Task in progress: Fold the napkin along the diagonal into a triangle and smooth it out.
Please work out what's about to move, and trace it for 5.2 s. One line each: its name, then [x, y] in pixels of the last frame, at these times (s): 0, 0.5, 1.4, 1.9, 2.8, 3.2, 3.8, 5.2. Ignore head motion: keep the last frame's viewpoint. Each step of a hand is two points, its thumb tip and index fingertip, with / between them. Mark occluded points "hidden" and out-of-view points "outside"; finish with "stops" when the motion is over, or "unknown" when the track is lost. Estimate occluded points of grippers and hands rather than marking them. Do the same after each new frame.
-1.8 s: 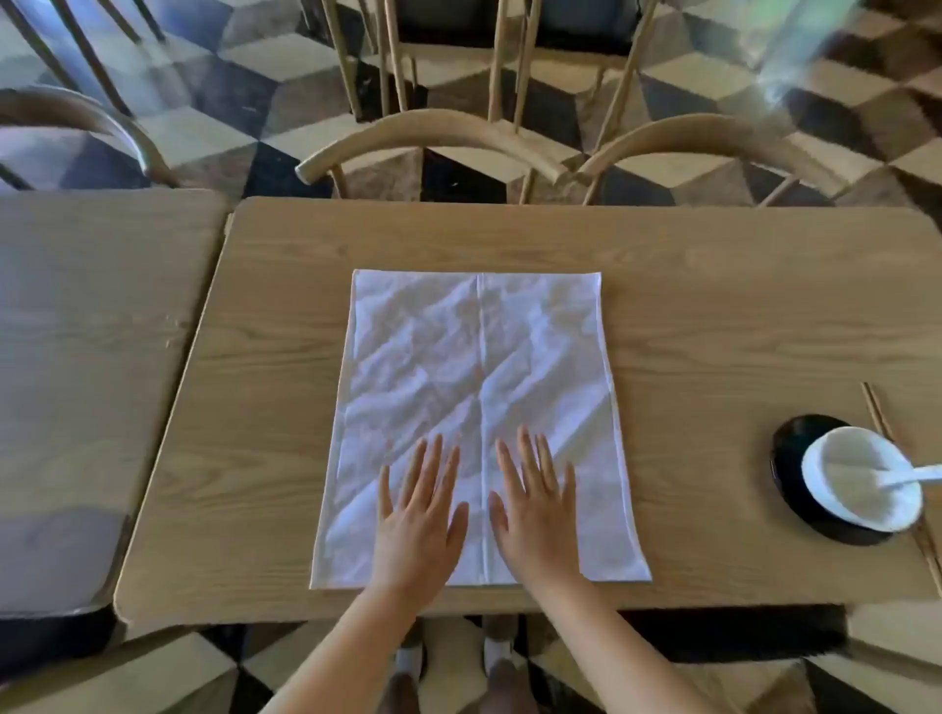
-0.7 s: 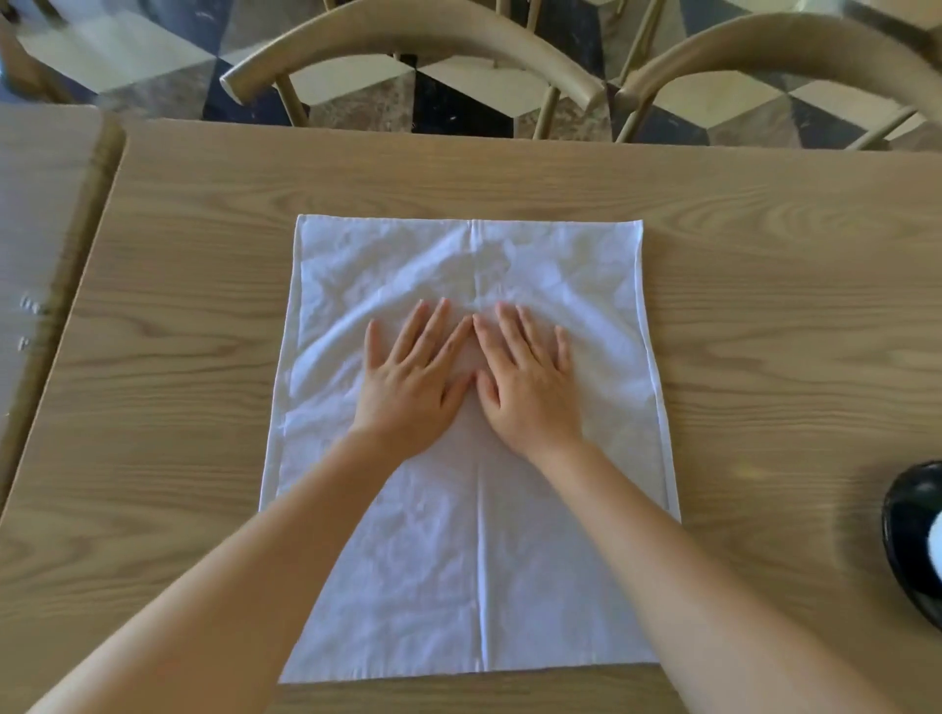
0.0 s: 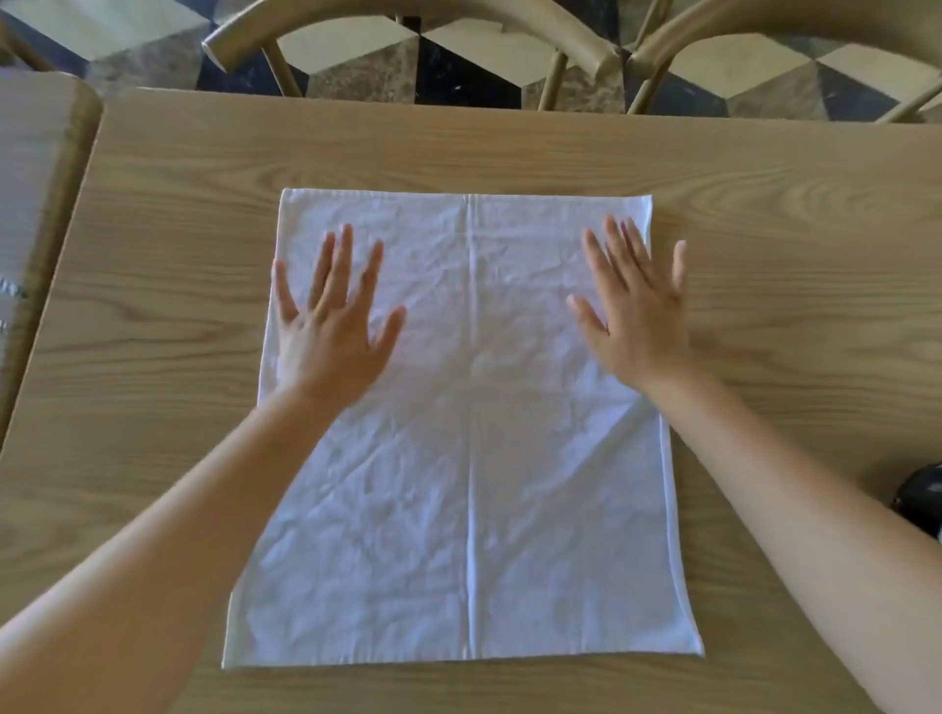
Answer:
white cloth napkin: [469, 409] [469, 409] [441, 398] [404, 347] [392, 339] [396, 354] [367, 365] [406, 321]
left hand: [396, 303]/[370, 238] [597, 638]/[594, 560] [483, 596]/[486, 556] [285, 580]/[275, 583] [227, 601]/[251, 600] [228, 617]/[251, 620] [213, 636]/[227, 646] [398, 371]/[390, 306]
right hand: [574, 292]/[590, 232] [644, 662]/[620, 567] [603, 444]/[616, 461] [290, 196]/[284, 200] [560, 220]/[550, 217] [319, 252]/[323, 260] [312, 240]/[322, 241] [451, 330]/[459, 269]

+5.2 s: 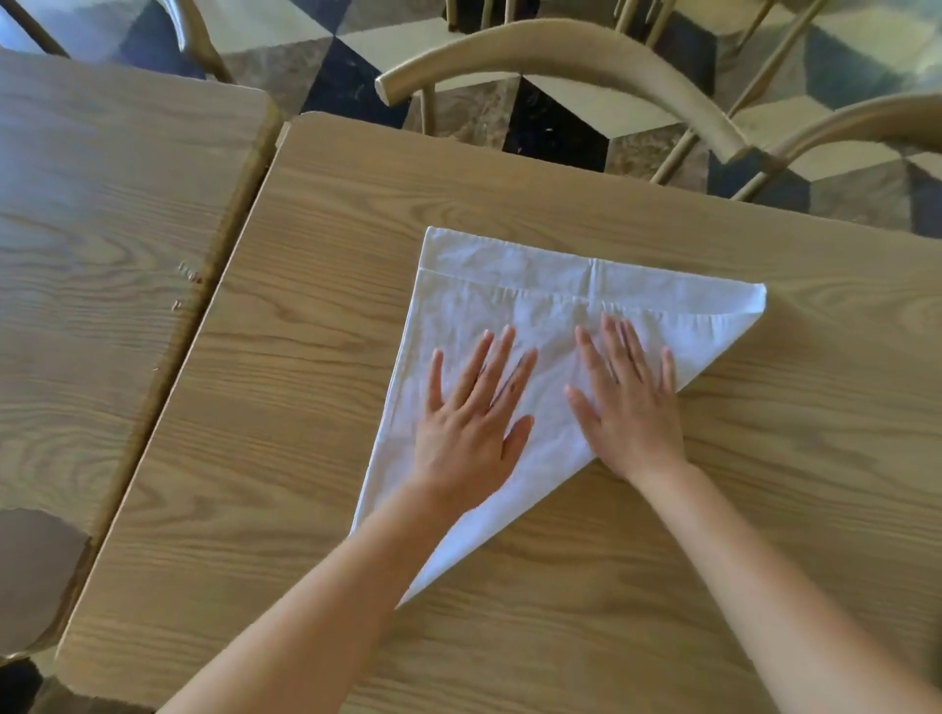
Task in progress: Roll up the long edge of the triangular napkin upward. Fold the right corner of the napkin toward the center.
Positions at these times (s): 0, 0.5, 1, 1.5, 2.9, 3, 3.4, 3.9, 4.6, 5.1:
white cloth napkin: [545, 368] [545, 368] [533, 365] [522, 383] [520, 397] [520, 397] [526, 387] [523, 452] [517, 574] [519, 580]
left hand: [523, 412]/[524, 351] [502, 334]/[491, 272] [498, 271]/[506, 221] [482, 263]/[493, 253] [529, 319]/[518, 269] [509, 309]/[488, 256] [524, 283]/[462, 240] [575, 375]/[549, 295] [601, 517]/[597, 407] [566, 466]/[541, 395]
right hand: [572, 382]/[586, 325] [681, 351]/[718, 306] [683, 299]/[681, 242] [708, 307]/[707, 307] [690, 326]/[704, 279] [714, 327]/[734, 283] [734, 341]/[731, 326] [765, 497]/[770, 502] outside outside

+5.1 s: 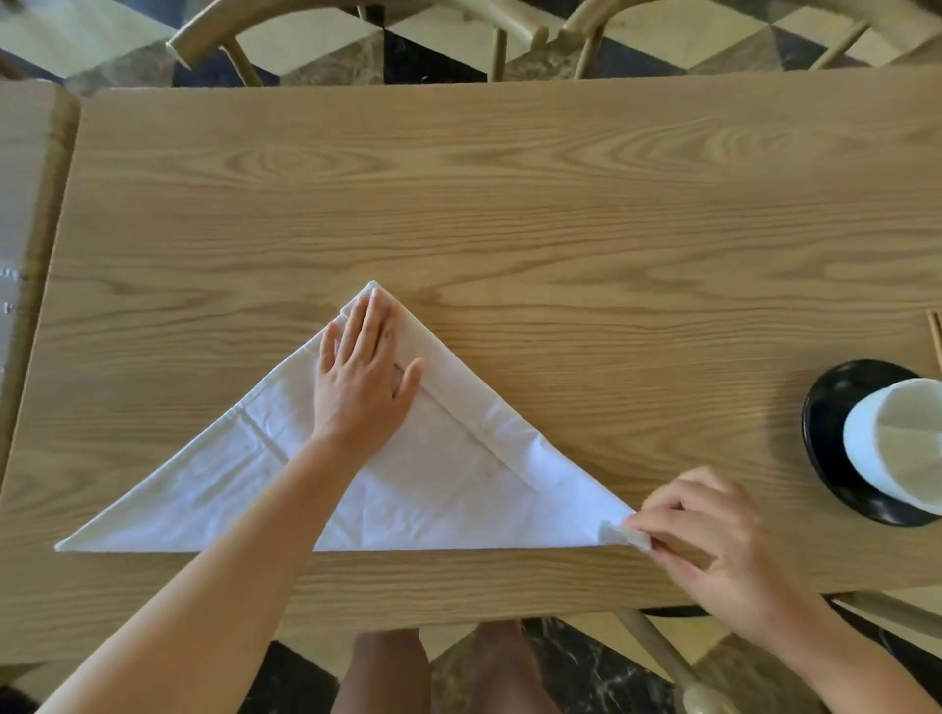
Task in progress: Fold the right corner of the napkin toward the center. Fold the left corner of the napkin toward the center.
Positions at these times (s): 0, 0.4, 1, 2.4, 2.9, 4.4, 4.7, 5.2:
white cloth napkin: [390, 464] [366, 462] [301, 439] [337, 463] [347, 469] [325, 459] stops
left hand: [416, 357]/[387, 302] [383, 345]/[375, 295] [391, 335]/[366, 293] [402, 359]/[386, 308] [402, 356]/[402, 303] [386, 367]/[356, 305] [208, 514]/[137, 490] [187, 525]/[121, 497]
right hand: [634, 538]/[621, 526] [467, 374]/[455, 375] [383, 295]/[387, 299] [484, 388]/[492, 389] [411, 485]/[412, 425] [422, 435]/[436, 370] [372, 354]/[382, 303] [370, 358]/[381, 300]

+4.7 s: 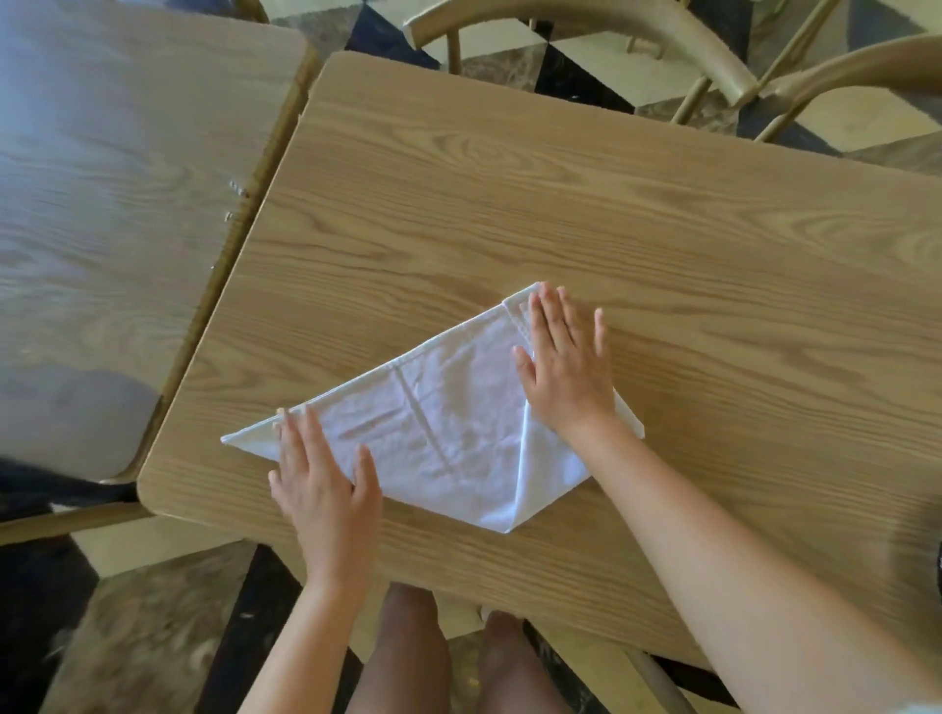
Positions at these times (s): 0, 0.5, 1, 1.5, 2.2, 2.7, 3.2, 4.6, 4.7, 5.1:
white cloth napkin: [471, 420] [471, 420] [463, 418] [499, 416] [512, 399] [515, 408] [499, 413] [517, 412] [517, 413] [524, 409]
left hand: [357, 444]/[302, 404] [333, 448]/[283, 405] [259, 433]/[252, 442] [458, 333]/[458, 296] [491, 388]/[492, 341] [498, 396]/[486, 347] [465, 440]/[444, 395] [454, 332]/[463, 329] [449, 335]/[466, 330] [469, 335]/[470, 332]
right hand: [520, 347]/[537, 303] [518, 351]/[538, 300] [516, 350]/[536, 302] [494, 338]/[501, 299] [534, 299]/[526, 300] [515, 327]/[509, 280] [513, 337]/[513, 287] [572, 345]/[576, 347] stops

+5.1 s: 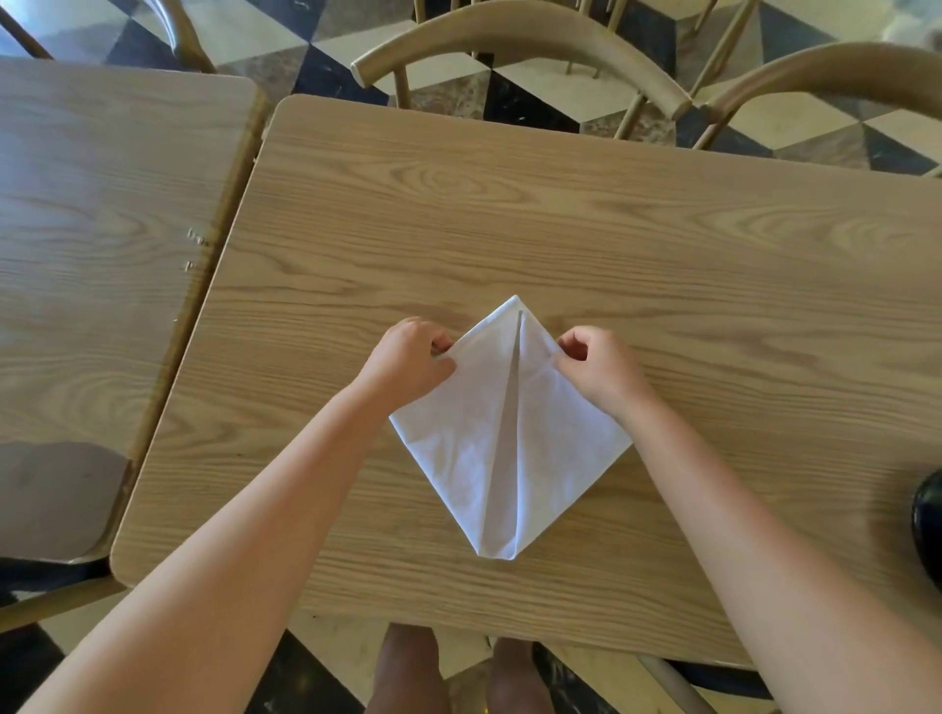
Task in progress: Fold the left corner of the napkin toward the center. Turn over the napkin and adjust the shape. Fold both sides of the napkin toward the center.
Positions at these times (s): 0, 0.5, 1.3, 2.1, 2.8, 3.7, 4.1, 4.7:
white cloth napkin: [509, 427] [630, 151] [571, 398] [569, 437] [571, 436] [585, 426] [580, 417] [579, 414]
left hand: [447, 359]/[448, 356] [507, 169]/[509, 158] [583, 505]/[579, 411] [519, 546]/[542, 486] [500, 472]/[516, 476] [529, 432]/[527, 408] [524, 401]/[525, 390] [573, 415]/[583, 371]
right hand: [553, 355]/[552, 359] [718, 146]/[717, 143] [586, 453]/[590, 394] [608, 539]/[606, 495] [623, 485]/[618, 492] [643, 442]/[647, 445] [640, 407]/[646, 421] [591, 413]/[602, 367]

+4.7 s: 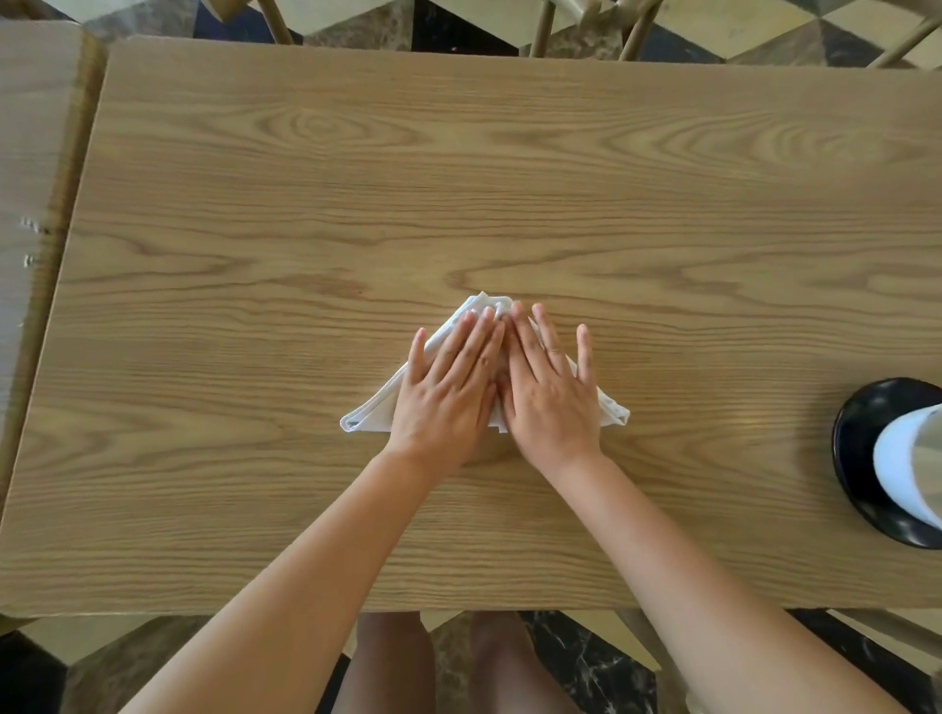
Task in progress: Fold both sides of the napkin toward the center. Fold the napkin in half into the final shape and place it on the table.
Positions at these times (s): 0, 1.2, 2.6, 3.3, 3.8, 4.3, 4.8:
white cloth napkin: [492, 375] [526, 385] [534, 386] [458, 367] [450, 376] [449, 376] [463, 374]
left hand: [483, 378]/[491, 329] [527, 388]/[539, 324] [526, 392]/[538, 325] [449, 259]/[478, 317] [479, 309]/[489, 300] [472, 306]/[499, 293] [487, 329]/[534, 299]
right hand: [503, 373]/[513, 322] [575, 399]/[590, 349] [598, 415]/[609, 414] [435, 406]/[440, 382] [408, 420]/[394, 402] [396, 405]/[390, 398] [389, 411]/[396, 358]

